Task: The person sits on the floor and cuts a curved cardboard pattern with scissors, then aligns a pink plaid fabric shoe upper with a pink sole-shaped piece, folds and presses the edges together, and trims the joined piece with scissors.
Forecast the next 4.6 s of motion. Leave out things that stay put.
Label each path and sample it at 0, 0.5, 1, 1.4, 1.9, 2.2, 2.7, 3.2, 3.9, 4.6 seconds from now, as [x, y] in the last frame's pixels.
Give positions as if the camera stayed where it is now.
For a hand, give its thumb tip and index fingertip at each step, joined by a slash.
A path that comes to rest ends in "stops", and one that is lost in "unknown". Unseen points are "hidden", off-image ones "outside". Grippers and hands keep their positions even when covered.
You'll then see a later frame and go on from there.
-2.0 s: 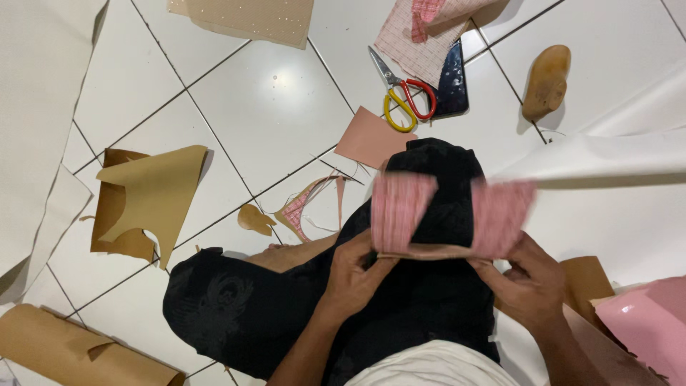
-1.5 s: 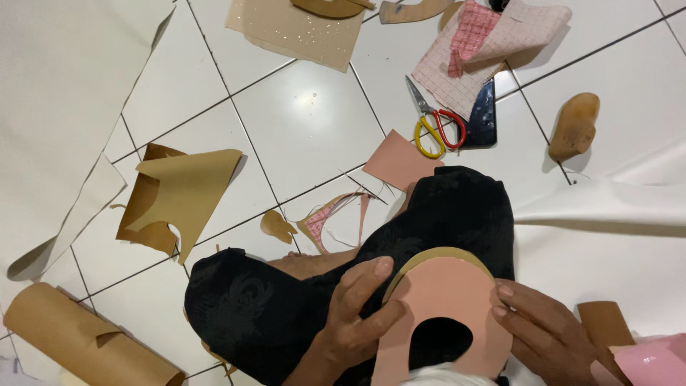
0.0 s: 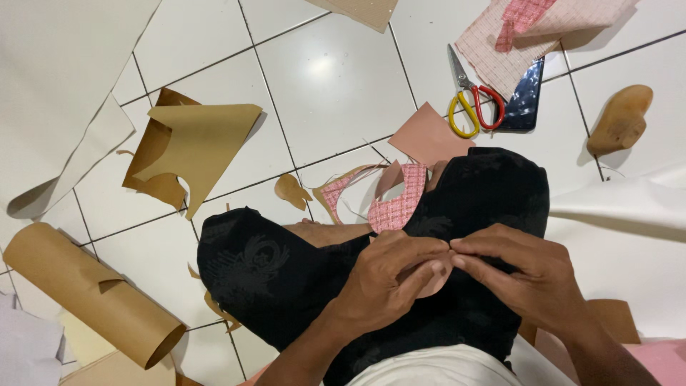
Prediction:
pink half-round piece with tan back: [434, 277] [433, 269] [378, 296] [340, 135] [328, 87] [341, 78] [339, 76] [337, 69] stops
left hand: [439, 267]/[444, 245] [440, 263]/[438, 250] [410, 261]/[416, 233] [312, 92]/[331, 109] [319, 83]/[304, 70] [353, 80]/[351, 62] [353, 81]/[356, 62] [352, 79]/[358, 57] [353, 74]/[356, 50] [351, 74]/[355, 58]
right hand: [460, 262]/[459, 241] [454, 265]/[454, 248] [415, 256]/[409, 244] [329, 134]/[314, 108] [299, 37]/[302, 33] [302, 28]/[306, 25] [293, 19]/[313, 27] [281, 4]/[305, 11] outside [272, 3]/[293, 2]

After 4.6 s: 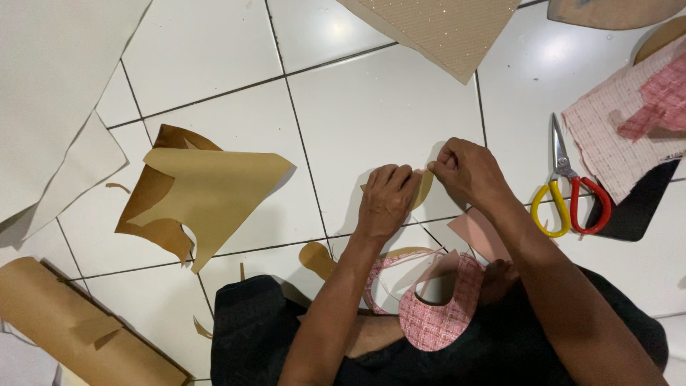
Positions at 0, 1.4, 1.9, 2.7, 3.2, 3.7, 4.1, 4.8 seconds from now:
pink half-round piece with tan back: [419, 187] [417, 187] [413, 188] [406, 191] [405, 198] [417, 200] [421, 205] [437, 206]
left hand: [426, 167]/[436, 148] [421, 171]/[432, 143] [421, 167]/[425, 150] [412, 171]/[417, 156] [409, 173]/[413, 162] [419, 180]/[434, 157] [427, 176]/[434, 160] [448, 175]/[462, 149]
right hand: [347, 124]/[382, 122] [359, 133]/[392, 128] [358, 139]/[403, 135] [362, 152]/[411, 142] [355, 156]/[407, 146] [613, 155]/[632, 158] [515, 166]/[578, 168] [564, 141]/[607, 128]

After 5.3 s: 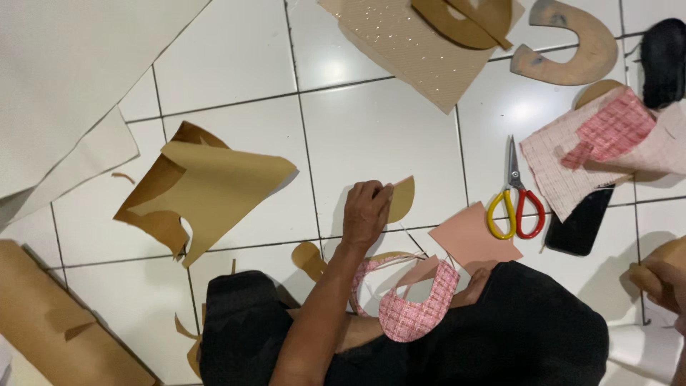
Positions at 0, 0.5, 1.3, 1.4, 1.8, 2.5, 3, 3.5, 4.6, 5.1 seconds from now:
pink half-round piece with tan back: [398, 200] [390, 199] [388, 198] [388, 198] [375, 199] [375, 202] [375, 202] [377, 203] [374, 207] [367, 212]
wooden shoe last: [662, 270] [446, 161] [449, 152] [443, 147] [451, 164] stops
left hand: [399, 185]/[403, 169] [395, 181]/[396, 165] [388, 187]/[393, 168] [389, 186]/[394, 168] [389, 183]/[389, 176] [382, 187]/[383, 181] [379, 188]/[381, 175] [381, 188]/[385, 178] [371, 197]/[369, 196] [364, 203]/[362, 203]
right hand: [609, 263]/[655, 263] [354, 126]/[399, 81] [364, 132]/[393, 75] [345, 130]/[337, 86] [322, 154]/[295, 113] [335, 168]/[305, 129] [328, 157]/[304, 128] [308, 158]/[340, 149] [314, 186]/[365, 154] [309, 199]/[369, 157]

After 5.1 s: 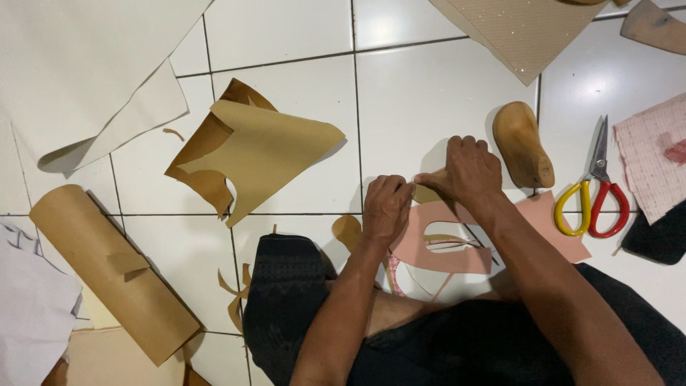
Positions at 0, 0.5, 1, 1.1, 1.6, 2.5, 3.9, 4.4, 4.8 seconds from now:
pink half-round piece with tan back: [424, 193] [417, 198] [413, 203] [417, 207] [432, 205] [413, 212] outside outside outside
left hand: [418, 182]/[417, 181] [412, 188]/[411, 185] [407, 201]/[407, 189] [406, 205]/[406, 188] [400, 211]/[402, 181] [416, 222]/[422, 217] outside/[404, 374] outside outside/[426, 372]
right hand: [366, 175]/[438, 133] [357, 177]/[413, 155] [348, 188]/[415, 154] [356, 178]/[414, 156] [424, 212]/[383, 152] [417, 270]/[420, 239] outside outside/[490, 383] outside/[457, 380]

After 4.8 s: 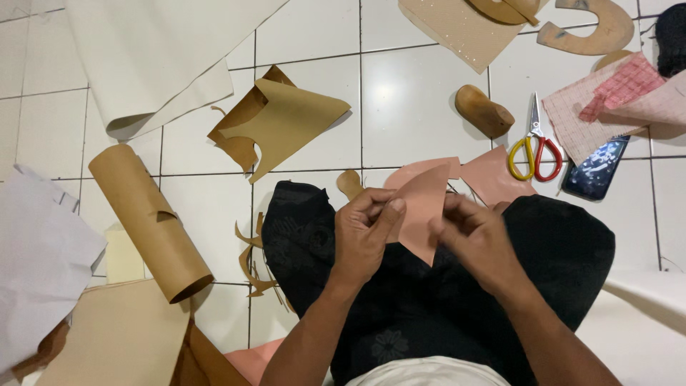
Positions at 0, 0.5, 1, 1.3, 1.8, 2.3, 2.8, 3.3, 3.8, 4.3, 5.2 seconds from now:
pink plaid U-shaped shoe upper: [399, 179] [399, 179] [417, 171] [439, 134] [571, 265] [566, 260] [585, 266] [592, 270] [597, 269] [595, 271] [616, 271]
pink half-round piece with tan back: [421, 210] [465, 218] [518, 245] [490, 258] [533, 319] [534, 298] [528, 294] [529, 298] [531, 298] [530, 302] [533, 310]
left hand: [402, 204]/[405, 197] [392, 206]/[397, 201] [404, 181]/[394, 159] [417, 166]/[420, 154] [505, 240]/[510, 227] [502, 255]/[508, 263] [516, 276]/[516, 268] [516, 279]/[516, 274] [517, 277]/[518, 272] [517, 275]/[518, 274] [520, 266]/[524, 275]
right hand: [434, 226]/[428, 218] [497, 237]/[500, 230] [548, 251]/[549, 245] [510, 247]/[515, 232] [579, 302]/[573, 297] [567, 323]/[589, 316] [557, 311]/[563, 310] [571, 310]/[573, 309] [572, 308]/[572, 309] [570, 316]/[563, 314] [571, 328]/[564, 319]

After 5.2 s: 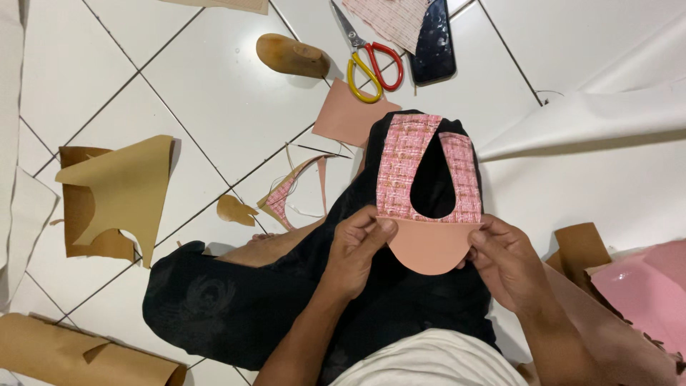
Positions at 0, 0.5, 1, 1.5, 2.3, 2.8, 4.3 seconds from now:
pink plaid U-shaped shoe upper: [429, 219] [437, 230] [456, 211] [426, 198] [406, 199] [426, 223] [342, 235]
pink half-round piece with tan back: [430, 246] [422, 253] [425, 256] [404, 240] [391, 242] [420, 247] [283, 271]
left hand: [389, 221]/[399, 224] [386, 220]/[389, 202] [411, 241]/[415, 223] [406, 239]/[415, 229] [393, 241]/[399, 226] [389, 233]/[385, 204] [293, 284]/[295, 250]
right hand: [476, 234]/[467, 228] [472, 247]/[454, 227] [456, 242]/[440, 222] [455, 228]/[442, 222] [433, 242]/[426, 232] [465, 239]/[457, 234] [378, 198]/[376, 189]

